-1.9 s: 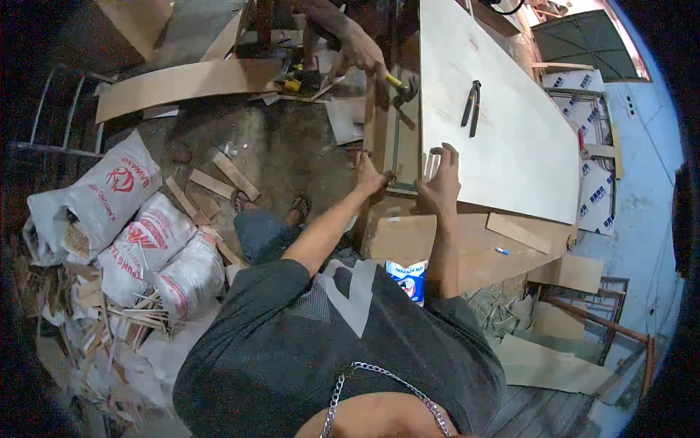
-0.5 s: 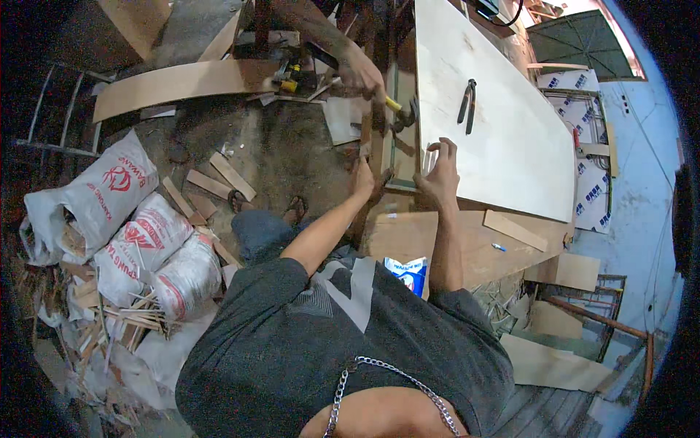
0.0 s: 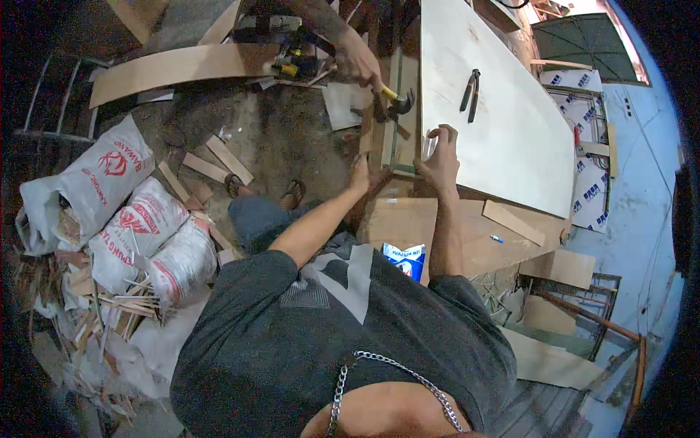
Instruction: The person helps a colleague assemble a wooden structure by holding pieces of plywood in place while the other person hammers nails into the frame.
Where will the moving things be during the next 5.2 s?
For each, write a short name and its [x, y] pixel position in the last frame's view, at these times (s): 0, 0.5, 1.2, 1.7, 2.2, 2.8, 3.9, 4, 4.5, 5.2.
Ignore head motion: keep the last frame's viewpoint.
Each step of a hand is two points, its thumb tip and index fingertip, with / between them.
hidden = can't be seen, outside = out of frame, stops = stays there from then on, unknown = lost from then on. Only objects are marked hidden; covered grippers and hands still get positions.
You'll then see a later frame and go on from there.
left hand: [363, 148]/[372, 149] [370, 155]/[363, 155] [369, 152]/[365, 141] [365, 152]/[361, 142] [372, 181]/[374, 169] [304, 184]/[302, 168] [209, 212]/[207, 210] [218, 202]/[216, 201] [242, 187]/[239, 182] [226, 264]/[225, 267]
right hand: [417, 154]/[432, 130] [419, 150]/[434, 133] [418, 153]/[433, 131] [418, 155]/[434, 133] [419, 154]/[434, 133] [421, 155]/[435, 133] [423, 145]/[435, 121] [424, 147]/[434, 121] [428, 148]/[423, 123] [459, 155]/[430, 133]

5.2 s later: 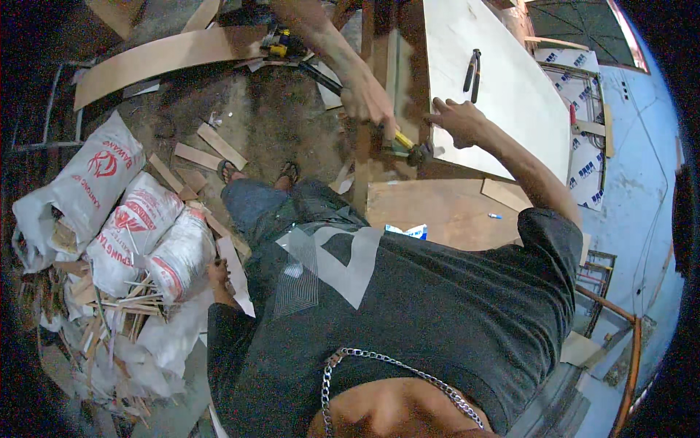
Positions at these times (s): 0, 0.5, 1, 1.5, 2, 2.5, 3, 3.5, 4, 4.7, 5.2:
large white plywood sheet: [494, 88] [491, 86] [492, 86] [479, 77] [493, 91] [489, 87] [482, 84] [487, 86] [482, 83] [480, 75] [483, 74]
wooden frame with greenish edge: [398, 74] [398, 74] [398, 74] [398, 74] [398, 74] [398, 74] [398, 74] [394, 64] [400, 51] [393, 51] [388, 52]
left hand: [225, 253]/[223, 256] [219, 232]/[218, 230] [225, 239]/[223, 239] [222, 239]/[223, 240] [204, 204]/[205, 207] [210, 194]/[208, 194] [213, 185]/[208, 182] [380, 82]/[392, 70] [382, 76]/[392, 79] [381, 80]/[381, 78] [381, 81]/[385, 80]
right hand: [460, 137]/[431, 114] [459, 126]/[429, 111] [457, 126]/[424, 112] [442, 126]/[415, 114] [406, 138]/[409, 122] [404, 138]/[406, 120] [404, 140]/[404, 123] [411, 142]/[414, 136] [410, 154]/[409, 142] [404, 155]/[400, 144] [398, 154]/[397, 143]

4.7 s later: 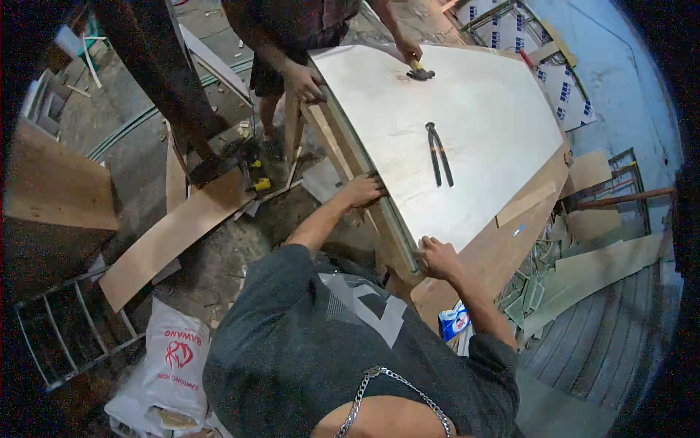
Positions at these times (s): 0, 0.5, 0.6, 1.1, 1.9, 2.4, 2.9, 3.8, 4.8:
large white plywood sheet: [451, 134] [453, 131] [454, 131] [448, 138] [445, 148] stops
wooden frame with greenish edge: [372, 178] [368, 181] [368, 179] [359, 171] [360, 170] [357, 175] [361, 178] [361, 175] [363, 166]
left hand: [373, 195]/[372, 193] [373, 193]/[376, 190] [373, 193]/[378, 191] [371, 196]/[380, 189] [371, 199]/[379, 193] [365, 196]/[375, 189] [369, 196]/[379, 192] [357, 206]/[373, 190] [365, 219]/[381, 194]
right hand: [426, 260]/[418, 251] [421, 262]/[415, 252] [419, 262]/[414, 252] [402, 269]/[407, 255] [390, 244]/[400, 250] [387, 241]/[394, 242] [385, 230]/[393, 236] [391, 236]/[398, 238] [383, 249]/[400, 238]

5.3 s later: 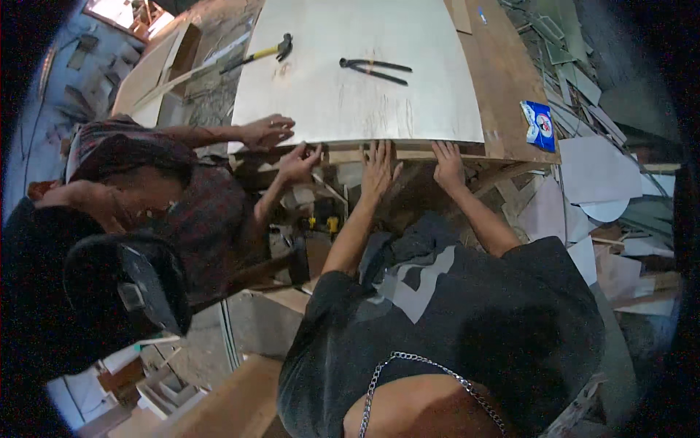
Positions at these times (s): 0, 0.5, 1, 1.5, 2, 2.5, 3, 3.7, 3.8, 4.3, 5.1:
left hand: [402, 160]/[387, 136] [397, 158]/[379, 139] [396, 157]/[377, 140] [388, 155]/[373, 142] [362, 151]/[361, 138] [360, 153]/[364, 141] [364, 156]/[365, 140] [375, 152]/[367, 141] [375, 151]/[368, 140] stops
right hand: [440, 161]/[435, 140] [428, 164]/[429, 139] [421, 156]/[423, 141] [417, 148]/[419, 144] [417, 151]/[421, 147] [420, 149]/[421, 143] [423, 156]/[419, 142] [421, 164]/[416, 141] [422, 166]/[417, 141] [427, 168]/[422, 142] [440, 138]/[440, 134]

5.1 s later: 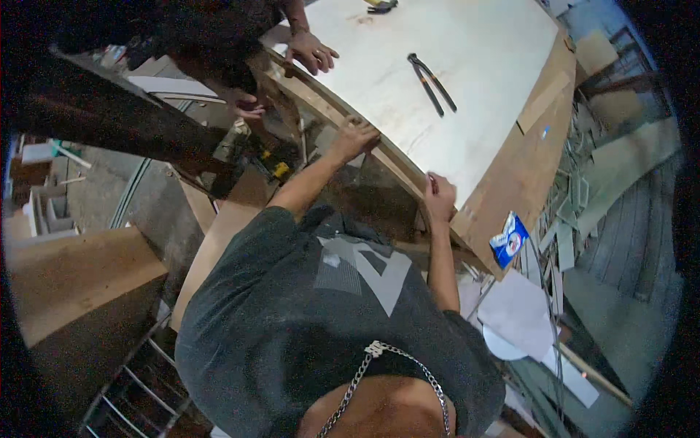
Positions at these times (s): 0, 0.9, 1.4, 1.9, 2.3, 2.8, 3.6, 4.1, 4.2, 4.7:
wooden frame with greenish edge: [359, 123] [360, 128] [361, 128] [359, 124] [361, 128] [355, 123] [367, 126] [363, 139] [354, 127] [362, 134]
left hand: [371, 138]/[378, 128] [368, 140]/[376, 128] [366, 145]/[370, 126] [368, 140]/[369, 123] [383, 159]/[378, 141] [291, 231]/[284, 228] [331, 187]/[323, 181] [290, 251]/[284, 246] [287, 255]/[281, 253] [333, 245]/[329, 238]
right hand: [428, 177]/[431, 174] [429, 189]/[436, 194] [426, 189]/[431, 190] [423, 185]/[430, 184] [423, 188]/[428, 186] [419, 183]/[424, 181] [426, 181]/[433, 179] [422, 193]/[428, 193] stops

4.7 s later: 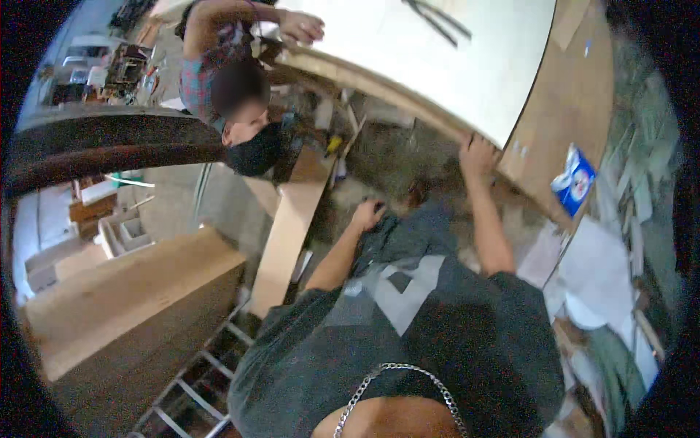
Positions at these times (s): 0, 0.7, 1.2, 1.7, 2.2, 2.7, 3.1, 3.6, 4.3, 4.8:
wooden frame with greenish edge: [388, 85] [403, 88] [395, 77] [399, 68] [395, 69] [397, 54] [389, 49] [388, 45] [372, 55] [392, 62]
left hand: [386, 205]/[382, 198] [392, 60]/[362, 57] [390, 59]/[364, 59] [384, 52]/[354, 51] [378, 48]/[350, 50] [378, 43]/[351, 44] [388, 50]/[354, 46] [383, 47]/[356, 46] stops
right hand: [469, 133]/[477, 132] [474, 136]/[488, 130] [479, 139]/[495, 136] [493, 143]/[510, 142] [494, 145]/[513, 138] [508, 148]/[526, 137] [477, 121]/[504, 119] [483, 121]/[505, 116] [473, 152]/[477, 123] [507, 147]/[509, 135]

